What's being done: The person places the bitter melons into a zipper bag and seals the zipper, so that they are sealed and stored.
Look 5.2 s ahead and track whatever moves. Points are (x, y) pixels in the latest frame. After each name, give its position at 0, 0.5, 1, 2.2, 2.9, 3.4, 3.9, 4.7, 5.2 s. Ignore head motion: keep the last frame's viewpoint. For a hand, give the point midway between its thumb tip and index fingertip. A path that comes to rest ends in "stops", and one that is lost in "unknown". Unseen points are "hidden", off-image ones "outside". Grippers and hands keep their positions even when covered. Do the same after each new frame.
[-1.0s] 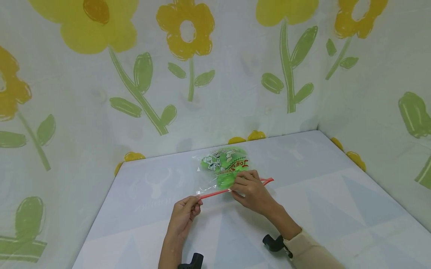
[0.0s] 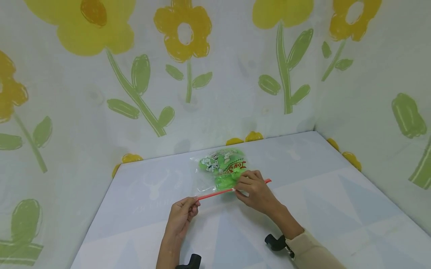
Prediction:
right hand: (234, 192) (237, 191) (240, 190) (253, 185) (258, 182) (261, 181) (264, 181) (267, 179) (268, 179)

